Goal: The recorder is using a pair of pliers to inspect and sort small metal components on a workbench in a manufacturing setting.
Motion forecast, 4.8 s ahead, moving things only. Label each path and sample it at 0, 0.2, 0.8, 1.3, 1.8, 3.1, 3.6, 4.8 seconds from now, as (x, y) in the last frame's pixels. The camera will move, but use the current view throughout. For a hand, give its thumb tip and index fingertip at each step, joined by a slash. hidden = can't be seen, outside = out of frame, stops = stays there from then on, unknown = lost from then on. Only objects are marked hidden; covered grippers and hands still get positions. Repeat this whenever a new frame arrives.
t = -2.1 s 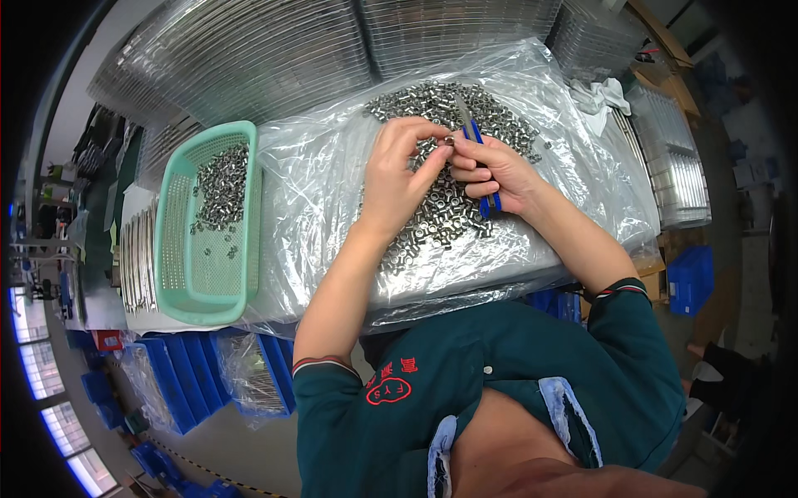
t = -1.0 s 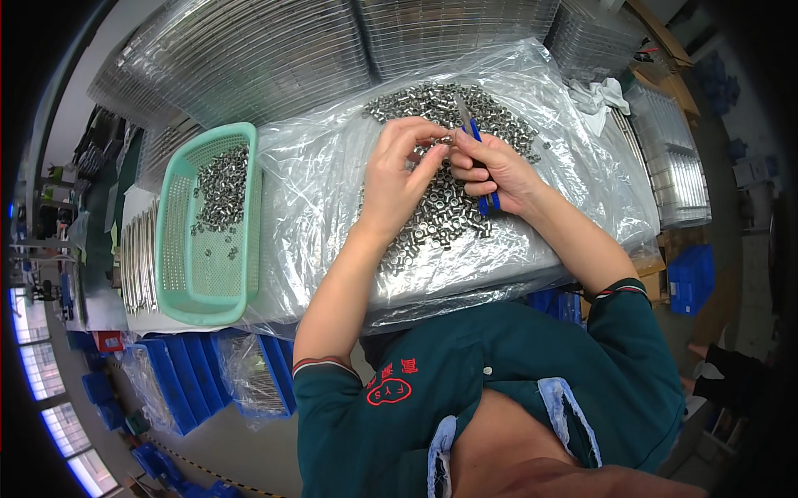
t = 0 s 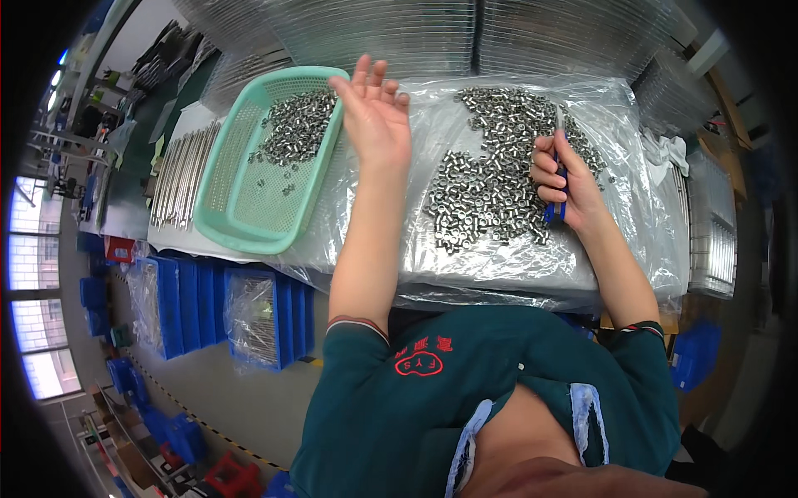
small silver metal ring: hidden hidden (475, 132) (495, 122) (528, 148) (531, 144) (531, 143) (523, 127)
left hand: (340, 76)/(367, 61) (438, 75)/(445, 70) (473, 140)/(471, 129) (493, 131)/(492, 121) (524, 155)/(525, 137) (525, 149)/(527, 136) (527, 150)/(529, 134) (516, 131)/(521, 115)
right hand: (563, 132)/(538, 143) (573, 124)/(552, 142) (579, 125)/(560, 153) (545, 138)/(527, 146) (539, 145)/(531, 155) (540, 143)/(533, 153) (542, 142)/(532, 147) (577, 126)/(546, 130)

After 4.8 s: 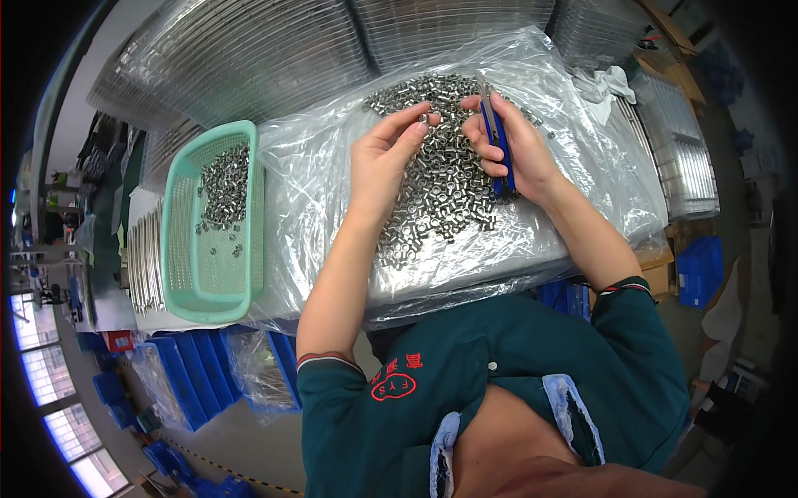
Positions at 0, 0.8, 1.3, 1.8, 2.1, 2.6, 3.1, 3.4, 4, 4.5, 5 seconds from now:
blue utility knife: (495, 136) (473, 133) (473, 125) (497, 132) (479, 144) stops
small silver metal ring: (431, 118) (419, 118) (423, 121) (421, 120) (440, 133) (450, 136) (428, 121) hidden hidden hidden hidden
small silver metal ring: hidden hidden hidden hidden hidden hidden hidden hidden (391, 136) (446, 136) (456, 126)
left hand: (425, 126)/(427, 106) (419, 125)/(416, 113) (416, 125)/(416, 115) (417, 126)/(416, 113) (435, 140)/(421, 107) (444, 145)/(431, 105) (427, 132)/(420, 120) (245, 126)/(277, 100) (392, 140)/(385, 132) (443, 146)/(437, 131) (389, 127)/(396, 133)
right hand: (490, 96)/(459, 112) (464, 135)/(456, 116) (467, 128)/(461, 109) (476, 111)/(457, 121) (453, 131)/(442, 141) (455, 126)/(453, 143) (456, 123)/(437, 141) (480, 103)/(445, 122) (489, 96)/(459, 118) (455, 130)/(456, 145) (462, 118)/(446, 138)

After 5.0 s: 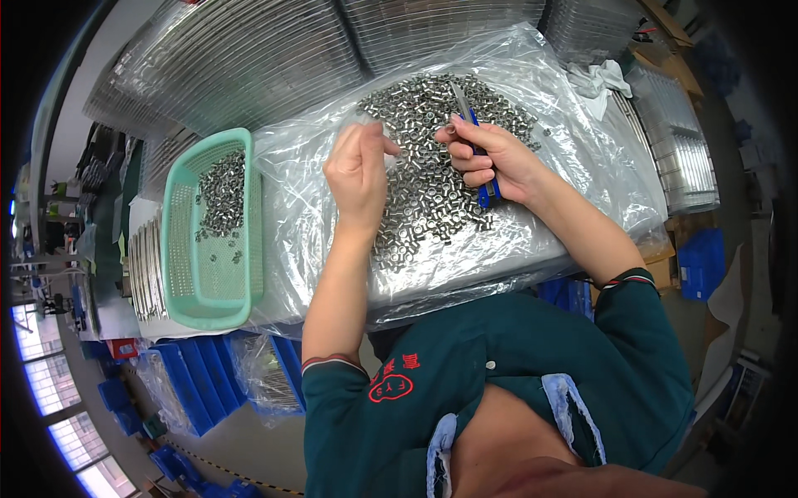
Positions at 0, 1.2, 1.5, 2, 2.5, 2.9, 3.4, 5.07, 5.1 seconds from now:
small silver metal ring: hidden hidden hidden hidden hidden hidden (397, 149) (444, 137) (444, 137)
left hand: (383, 130)/(390, 136) (437, 144)/(435, 128) (437, 144)/(431, 126) (439, 145)/(434, 129) (425, 135)/(417, 122) (315, 107)/(332, 99) (397, 155)/(389, 148) (444, 149)/(434, 132) (444, 149)/(434, 133)
right hand: (456, 118)/(441, 139) (452, 128)/(447, 138) (453, 128)/(444, 133) (454, 125)/(454, 141) (452, 125)/(430, 139) (475, 102)/(452, 130) (474, 99)/(452, 124) (451, 125)/(432, 145) (451, 126)/(432, 145)

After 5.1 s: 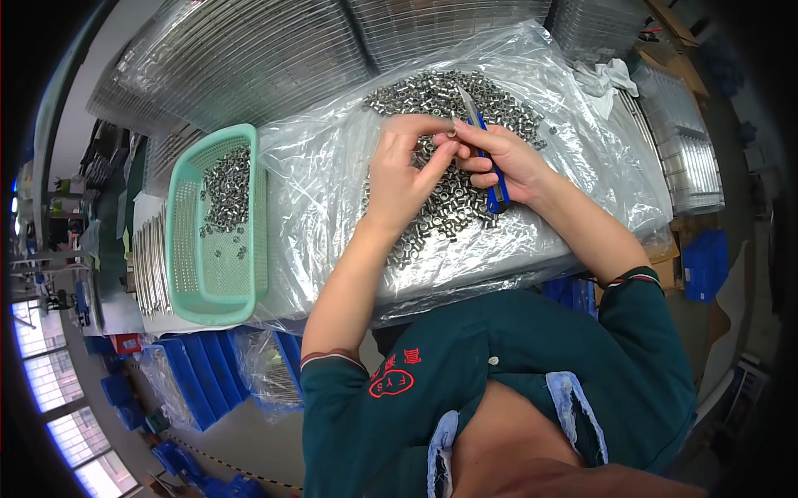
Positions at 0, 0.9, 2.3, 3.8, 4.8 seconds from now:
left hand: (451, 145)/(440, 129) (443, 139)/(444, 123) (446, 143)/(445, 123) (440, 138)/(436, 124) (418, 125)/(410, 110)
right hand: (459, 122)/(438, 141) (459, 127)/(460, 144) (460, 125)/(460, 144) (455, 127)/(447, 141) (462, 118)/(441, 140)

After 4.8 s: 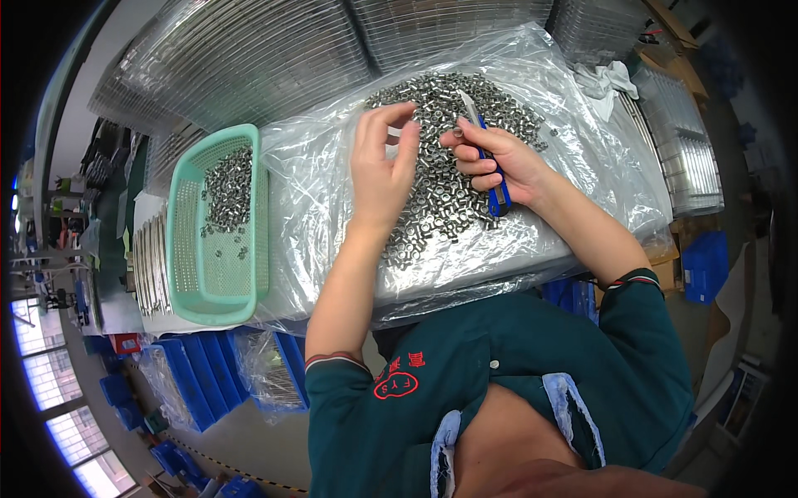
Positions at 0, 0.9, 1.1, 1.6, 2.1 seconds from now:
small silver metal ring: (458, 132) (452, 133) (452, 134) (449, 130) (423, 137)
left hand: (420, 127)/(412, 111) (447, 143)/(448, 125) (447, 144)/(448, 125) (447, 141)/(444, 127) (423, 140)/(421, 128)
right hand: (463, 120)/(442, 142) (460, 128)/(460, 144) (460, 128)/(460, 144) (462, 127)/(459, 139) (440, 135)/(442, 148)

